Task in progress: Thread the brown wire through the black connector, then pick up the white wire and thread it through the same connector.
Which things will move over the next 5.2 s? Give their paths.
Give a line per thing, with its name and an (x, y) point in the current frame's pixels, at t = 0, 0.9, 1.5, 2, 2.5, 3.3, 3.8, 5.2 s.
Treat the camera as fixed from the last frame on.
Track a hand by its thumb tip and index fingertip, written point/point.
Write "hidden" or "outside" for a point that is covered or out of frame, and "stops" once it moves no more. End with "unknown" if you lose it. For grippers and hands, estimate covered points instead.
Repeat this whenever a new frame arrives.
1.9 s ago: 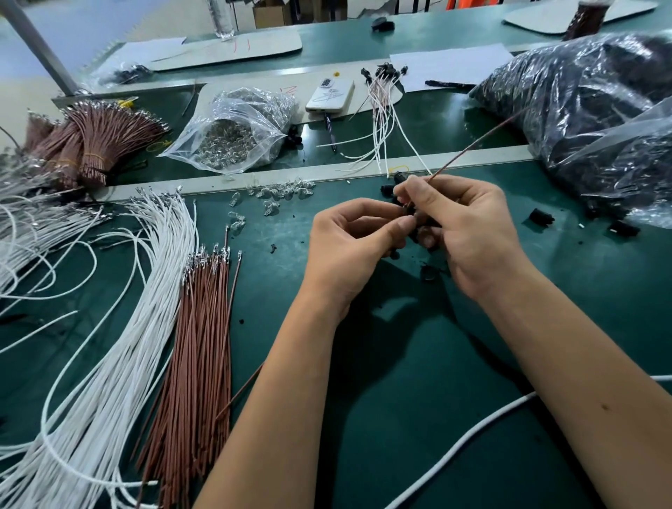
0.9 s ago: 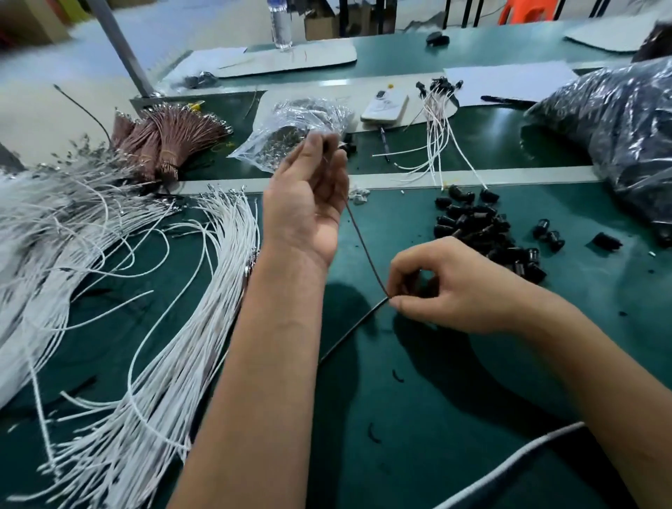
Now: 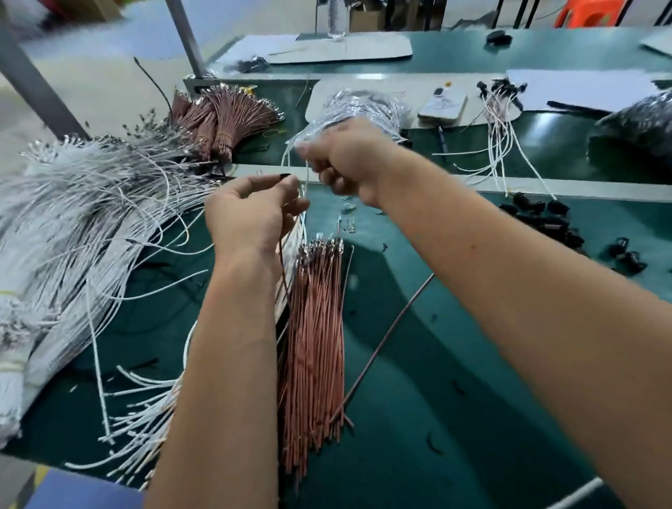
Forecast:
brown wire: (284, 268) hidden hidden hidden hidden hidden (487, 277) (487, 285)
black connector: (286, 177) (422, 204) (522, 223) (536, 234) (546, 226) (546, 242) (536, 231) (543, 243)
white wire: (288, 155) (534, 280) (656, 200) outside outside outside outside outside
left hand: (296, 183)/(289, 181) (494, 163)/(482, 159) (522, 234)/(516, 228) (538, 249)/(533, 241) (546, 249)/(558, 227) (529, 249)/(550, 245) (521, 242)/(541, 241) (530, 252)/(545, 248)
right hand: (301, 154)/(314, 160) (500, 223)/(488, 271) (620, 201)/(609, 200) (579, 212)/(584, 206) (636, 193)/(642, 189) (611, 196)/(614, 199) (617, 195)/(615, 202) (604, 199)/(618, 205)

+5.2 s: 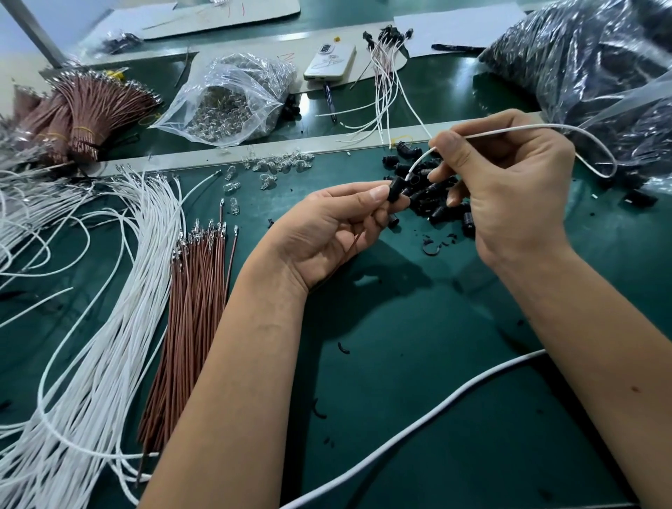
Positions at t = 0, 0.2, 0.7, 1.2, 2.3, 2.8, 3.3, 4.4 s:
white wire: (528, 127) (529, 126) (532, 123) (535, 125) (533, 123) (524, 149) (527, 152) (539, 175)
left hand: (386, 200)/(400, 193) (385, 201)/(401, 194) (384, 199)/(397, 191) (385, 199)/(397, 190) (382, 195)/(393, 191) (382, 196)/(392, 191) (386, 206)/(395, 198) (392, 207)/(380, 175)
right hand: (436, 133)/(450, 137) (436, 134)/(450, 138) (433, 135)/(447, 141) (432, 137)/(445, 142) (425, 144)/(438, 149) (420, 164)/(428, 167) (408, 180)/(426, 179) (410, 170)/(431, 173)

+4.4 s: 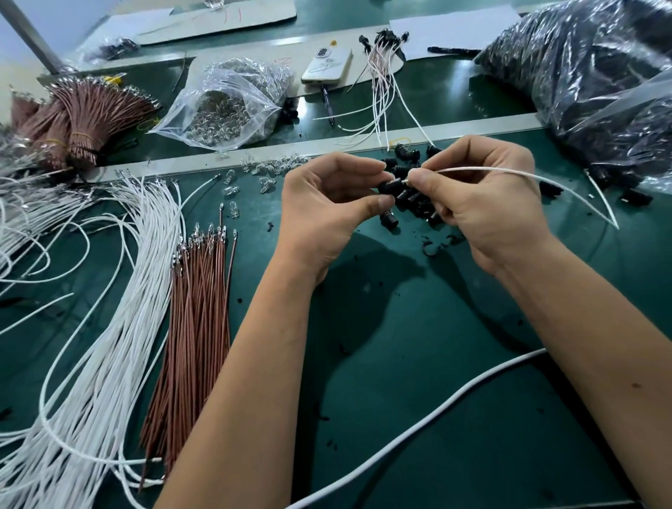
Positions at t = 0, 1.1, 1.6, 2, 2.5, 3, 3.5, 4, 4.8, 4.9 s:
brown wire: hidden hidden hidden hidden (321, 283) (338, 259) (340, 255) hidden hidden hidden
black connector: (391, 188) (374, 162) (368, 177) (369, 180) (388, 195) (383, 176) (388, 178) (389, 176) (396, 182) (398, 183)
white wire: (536, 176) (545, 183) (536, 189) (528, 177) (544, 185) (545, 181) (545, 183) (542, 187) (547, 187) (548, 187)
left hand: (391, 209)/(379, 178) (377, 171)/(373, 170) (390, 193)/(378, 184) (395, 196)/(372, 184) (384, 209)/(389, 194) (385, 195)/(366, 175) (389, 195)/(373, 183) (390, 194)/(375, 184) (396, 199)/(384, 187) (396, 202)/(385, 189)
right hand: (408, 173)/(429, 176) (423, 156)/(441, 160) (407, 169)/(428, 168) (394, 182)/(401, 186) (415, 166)/(424, 166) (416, 164)/(424, 168) (418, 163)/(426, 167) (411, 168)/(417, 172) (414, 182)/(414, 183) (411, 182)/(413, 185)

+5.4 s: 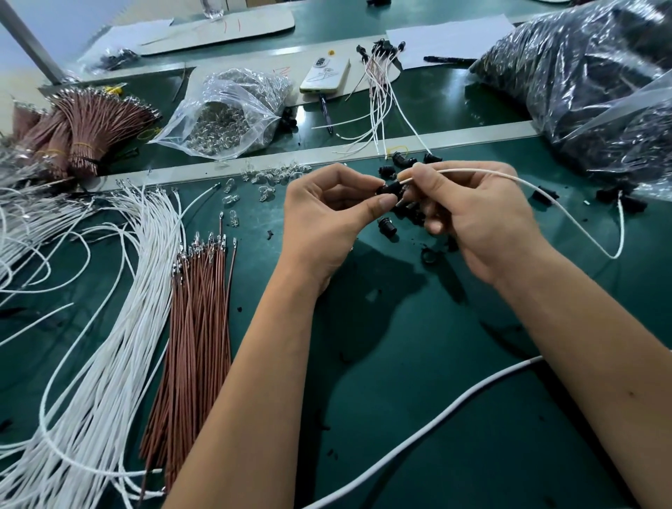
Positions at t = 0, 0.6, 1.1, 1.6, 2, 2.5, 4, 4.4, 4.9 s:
brown wire: hidden hidden (332, 278) (437, 288) (419, 262) (349, 222) (325, 286) (365, 293) (365, 287)
black connector: (391, 189) (389, 196) (382, 178) (364, 195) (348, 194) (322, 172) hidden hidden hidden
white wire: (540, 190) (538, 180) (512, 122) (346, 163) (322, 152) (318, 130) (346, 310) (339, 321) (371, 334)
left hand: (390, 207)/(377, 197) (393, 210)/(377, 201) (386, 199)/(368, 197) (366, 185)/(353, 192) (352, 176)/(332, 193) (327, 160)/(315, 164) (313, 161)/(306, 187) (337, 171)/(321, 179) (353, 176)/(328, 177)
right hand: (412, 171)/(403, 181) (406, 179)/(415, 189) (379, 133)/(390, 150) (329, 146)/(352, 160) (352, 209)/(361, 208) (369, 250)/(387, 253) (323, 193)/(352, 251) (342, 229)/(345, 253) (353, 255)/(366, 279)

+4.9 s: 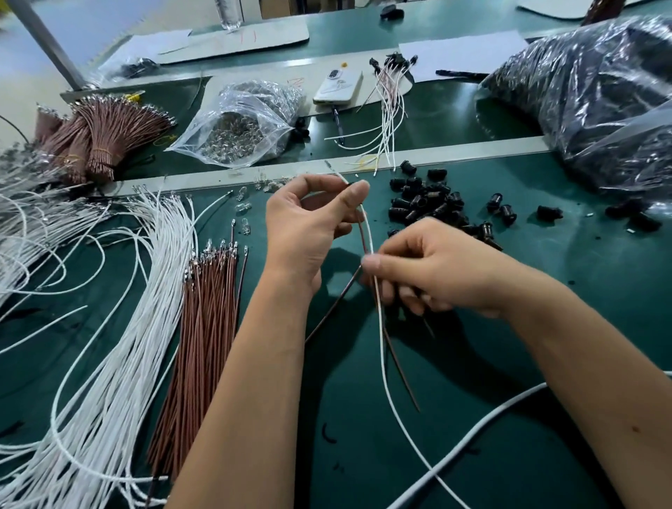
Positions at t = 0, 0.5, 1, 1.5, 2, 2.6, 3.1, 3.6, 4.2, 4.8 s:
brown wire: (377, 299) (391, 303) (400, 305) (396, 299) (391, 292) (391, 290) (391, 289) (392, 288) (408, 288) (412, 287)
black connector: hidden (372, 193) (382, 198) (382, 210) (378, 208) (393, 209) (390, 210) (388, 211) (384, 204) (382, 205)
white wire: (382, 346) (390, 345) (394, 348) (390, 346) (413, 343) (416, 344) (418, 344) (421, 343) (439, 345) (435, 344)
left hand: (367, 189)/(343, 189) (397, 202)/(364, 195) (402, 205)/(379, 203) (383, 194)/(377, 198) (382, 194)/(376, 192) (395, 202)/(388, 188) (393, 199)/(387, 184) (391, 196)/(386, 188) (377, 190)/(377, 186) (377, 193)/(375, 192)
right hand: (366, 267)/(378, 291) (378, 247)/(388, 268) (384, 229)/(388, 251) (385, 225)/(384, 236) (388, 233)/(384, 253) (392, 222)/(394, 222) (399, 219)/(392, 221) (395, 223)/(389, 223) (395, 214)/(387, 224) (395, 219)/(394, 230)

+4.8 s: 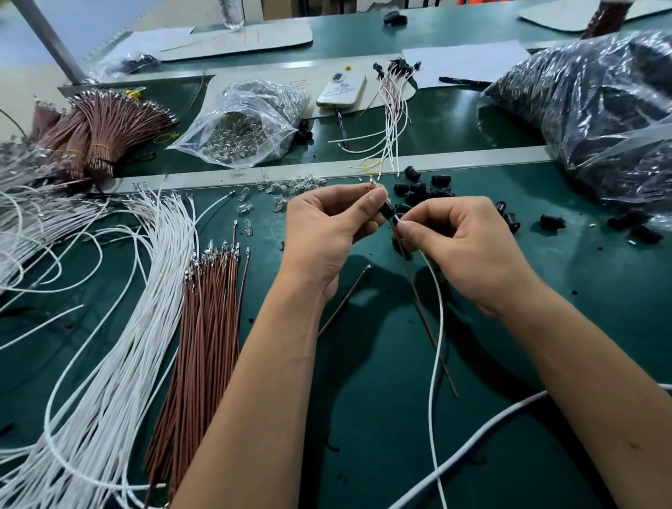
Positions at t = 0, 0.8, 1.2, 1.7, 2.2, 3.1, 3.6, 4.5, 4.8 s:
black connector: (386, 210) (384, 210) (395, 210) (396, 210) (400, 202) (402, 203) (403, 205) (395, 200) (393, 197)
left hand: (382, 198)/(380, 197) (380, 198)/(375, 196) (389, 201)/(380, 192) (393, 203)/(382, 198) (394, 209)/(381, 194) (410, 225)/(397, 197) (413, 229)/(399, 200) (409, 223)/(400, 190) (409, 218)/(402, 200)
right hand: (399, 225)/(398, 236) (397, 234)/(394, 241) (397, 226)/(399, 226) (400, 225)/(397, 221) (405, 223)/(404, 216) (409, 209)/(405, 210) (407, 214)/(403, 213) (409, 221)/(400, 221) (404, 209)/(402, 219)

